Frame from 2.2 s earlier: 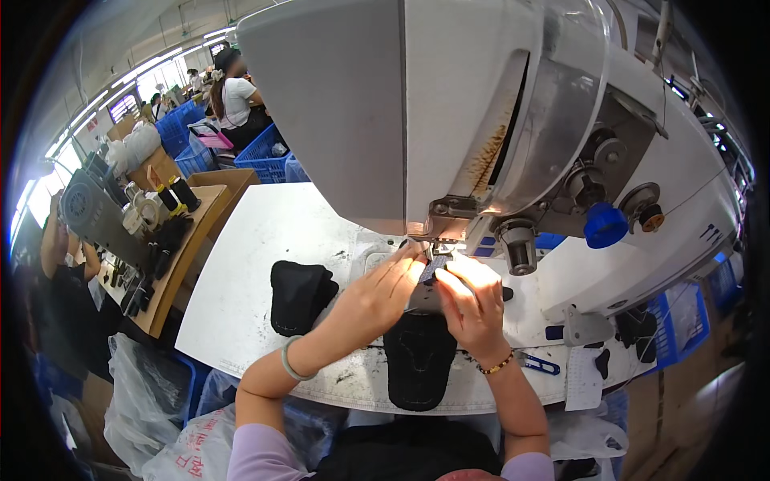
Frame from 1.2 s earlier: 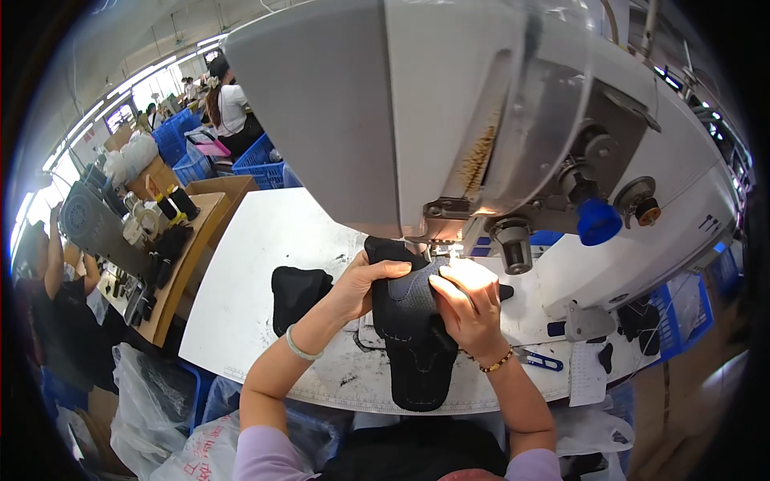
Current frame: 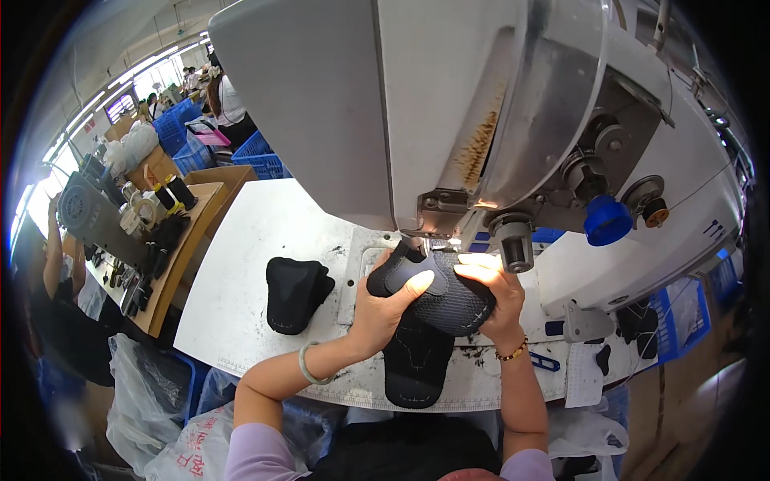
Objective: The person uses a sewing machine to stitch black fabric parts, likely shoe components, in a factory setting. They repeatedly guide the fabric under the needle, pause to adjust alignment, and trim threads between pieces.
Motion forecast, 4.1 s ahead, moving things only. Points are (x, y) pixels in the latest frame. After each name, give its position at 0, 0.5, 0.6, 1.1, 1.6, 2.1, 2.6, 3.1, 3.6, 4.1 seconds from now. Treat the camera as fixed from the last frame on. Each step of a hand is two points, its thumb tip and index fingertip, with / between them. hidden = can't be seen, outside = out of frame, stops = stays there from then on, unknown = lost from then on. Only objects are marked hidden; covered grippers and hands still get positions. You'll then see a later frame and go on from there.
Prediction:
black mesh shoe tongue with patch: (436, 289) (428, 284) (423, 282) (420, 276) (424, 267) (294, 287) stops
black mesh shoe tongue: (417, 364) (417, 364) (417, 364) (417, 364) (417, 364) (417, 364) (417, 364) (422, 359) (424, 329) (418, 323)
small black T-shaped patch: (501, 287) (501, 287) (501, 287) (501, 287) (501, 287) (501, 287) (492, 286) (494, 284) (428, 315) (425, 306)
left hand: (425, 277)/(422, 260) (423, 267)/(421, 253) (416, 258)/(416, 252) (409, 247)/(419, 245) (414, 247)/(421, 239) (282, 275)/(280, 283) (415, 345)/(410, 312) (413, 331)/(406, 319) (422, 311)/(433, 292) (422, 306)/(430, 302)
right hand: (453, 294)/(462, 272) (465, 287)/(457, 271) (466, 289)/(455, 275) (459, 291)/(449, 274) (494, 276)/(488, 270) (507, 288)/(509, 270) (498, 295)/(504, 277) (503, 283)/(508, 273) (443, 315)/(462, 296) (439, 305)/(464, 295)

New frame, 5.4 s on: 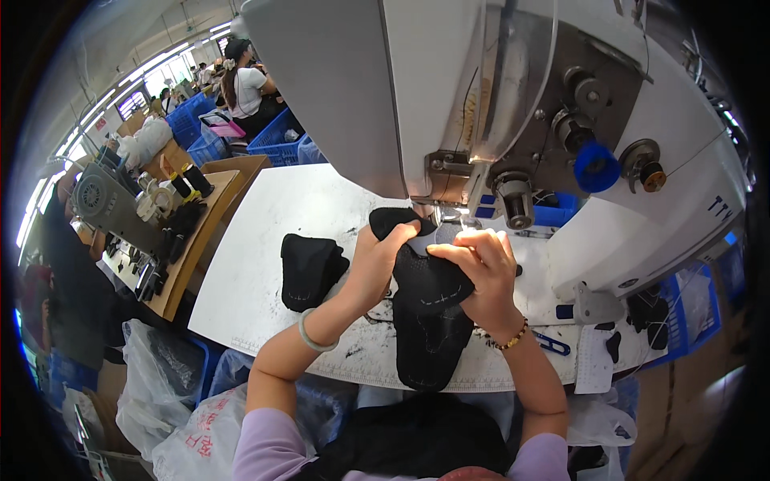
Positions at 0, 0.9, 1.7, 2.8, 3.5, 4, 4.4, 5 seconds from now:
black mesh shoe tongue: (423, 267) (434, 261) (431, 251) (430, 246) (418, 247) stops
small black T-shaped patch: (419, 242) (417, 227) hidden (401, 230) (402, 240) (418, 253) (434, 251) (418, 246)
left hand: (412, 225)/(420, 223) (423, 230)/(427, 232) (417, 222)/(428, 221) (422, 232)/(425, 233) (379, 212)/(399, 217) (415, 232)/(420, 227) (424, 240)/(425, 234) (377, 262)/(381, 248)
right hand: (447, 278)/(436, 250) (447, 273)/(447, 245) (455, 269)/(442, 253) (461, 271)/(448, 255) (476, 253)/(469, 248) (483, 256)/(469, 242) (474, 266)/(460, 249) (457, 269)/(449, 262)

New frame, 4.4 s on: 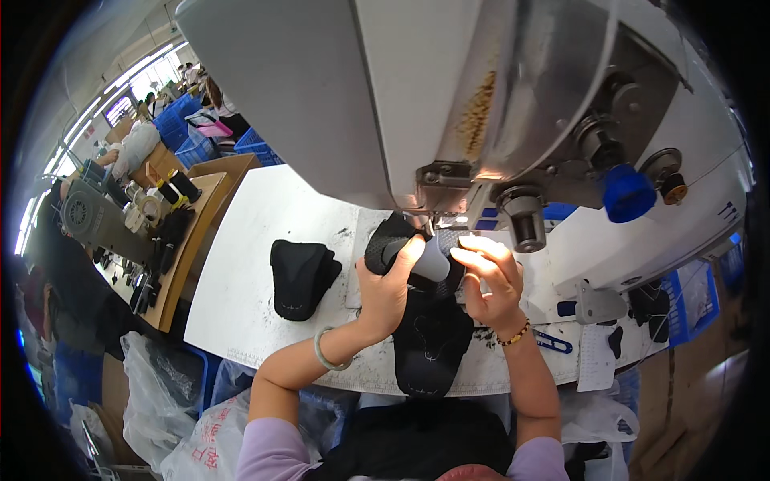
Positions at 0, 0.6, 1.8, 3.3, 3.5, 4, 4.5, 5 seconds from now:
black mesh shoe tongue: (419, 255) (417, 252) (431, 255) (429, 244) (431, 246) (434, 246) (409, 261) (434, 266)
small black T-shaped patch: (430, 261) (415, 255) (446, 264) (432, 250) (431, 251) hidden hidden hidden
left hand: (418, 245)/(419, 238) (369, 269)/(372, 256) (417, 281)/(436, 260) (403, 246)/(418, 235) (397, 252)/(421, 239) (409, 267)/(428, 245) (402, 266)/(422, 238) (408, 284)/(431, 248)
right hand: (472, 269)/(457, 253) (454, 273)/(446, 268) (464, 277)/(460, 268) (448, 263)/(445, 246) (445, 272)/(443, 260) (447, 262)/(447, 245) (450, 256)/(453, 245) (443, 291)/(445, 281)

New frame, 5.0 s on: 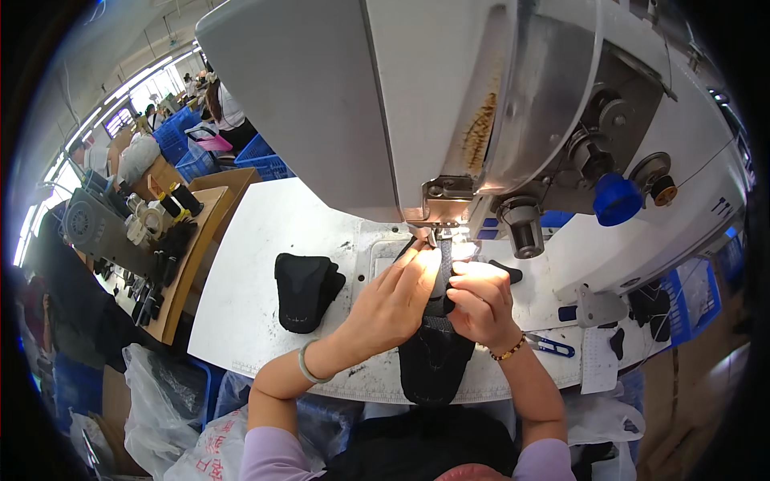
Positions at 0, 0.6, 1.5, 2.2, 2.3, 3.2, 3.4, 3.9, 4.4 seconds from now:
black mesh shoe tongue: (438, 277) (438, 271) (429, 254) (436, 257) (436, 264) (417, 287) (416, 288) (447, 284) (437, 277)
small black T-shaped patch: hidden hidden hidden hidden hidden (422, 272) (418, 273) (429, 268) (405, 258)
left hand: (413, 294)/(434, 259) (412, 285)/(429, 253) (394, 259)/(416, 246) (408, 278)/(422, 253) (414, 281)/(424, 254) (409, 262)/(416, 246) (410, 261)/(415, 245) (436, 276)/(430, 255) (427, 261)/(423, 244)
right hand: (447, 301)/(448, 290) (455, 286)/(450, 279) (447, 275)/(444, 257) (449, 272)/(448, 256) (449, 272)/(448, 257) (449, 289)/(440, 278) (454, 290)/(443, 279) (471, 281)/(473, 262) (485, 277)/(469, 260)

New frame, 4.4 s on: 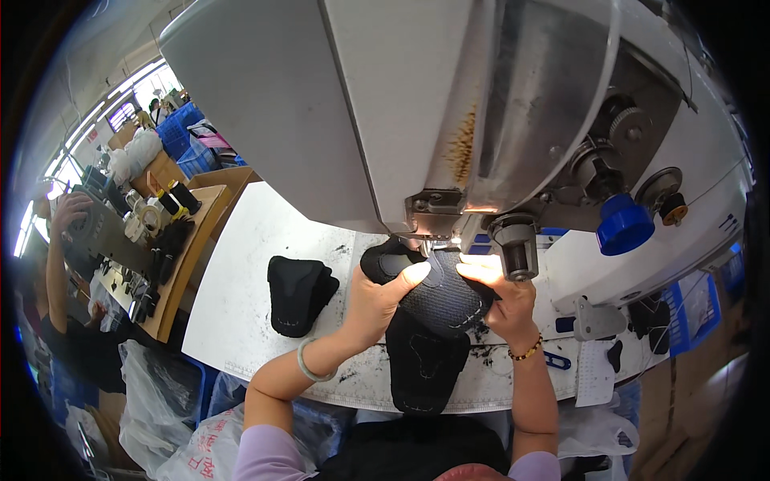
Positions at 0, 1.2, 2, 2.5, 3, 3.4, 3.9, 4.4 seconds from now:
black mesh shoe tongue: (431, 286) (429, 246) (294, 294) stops
black mesh shoe tongue: (426, 367) (426, 367) (426, 367) (429, 369) (427, 348) (424, 350) (424, 351) (425, 332)
small black T-shaped patch: (514, 283) (514, 283) (500, 282) (496, 286) (435, 326) (431, 318) (432, 318) (429, 307)
left hand: (420, 269)/(417, 251) (415, 222)/(423, 213) (387, 334)/(380, 303) (412, 344)/(406, 328) (423, 317)/(431, 302) (430, 322)/(438, 315) (434, 324)/(438, 316) (427, 301)/(431, 295)
right hand: (481, 286)/(465, 269) (513, 263)/(503, 255) (510, 293)/(517, 278) (512, 286)/(516, 283) (452, 327)/(462, 307) (450, 322)/(466, 300) (451, 319)/(466, 296) (456, 345)/(435, 342)

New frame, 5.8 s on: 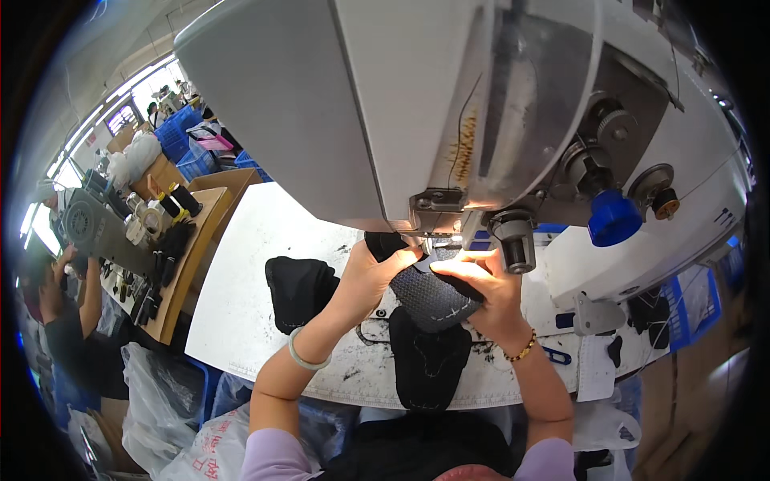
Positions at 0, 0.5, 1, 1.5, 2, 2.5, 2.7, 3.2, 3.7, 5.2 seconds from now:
black mesh shoe tongue: (427, 286) (422, 275) (424, 272) (423, 271) (429, 269) (423, 271) (425, 270) (415, 271) (417, 272) (428, 271)
small black T-shaped patch: (409, 250) hidden hidden hidden hidden (392, 276) (397, 274) (414, 279) (429, 276) (434, 273)
left hand: (410, 251)/(413, 245) (415, 234)/(420, 223) (408, 239)/(416, 229) (398, 245)/(410, 243) (407, 258)/(412, 253) (380, 263)/(398, 260) (396, 241)/(404, 231) (409, 257)/(412, 251) (420, 263)/(423, 254) (406, 279)/(423, 269)
right hand: (442, 292)/(440, 265) (457, 290)/(436, 270) (460, 286)/(440, 276) (483, 274)/(474, 267) (487, 263)/(483, 248) (484, 248)/(478, 227) (487, 249)/(483, 231) (467, 275)/(460, 262) (454, 289)/(446, 282) (452, 290)/(445, 280)

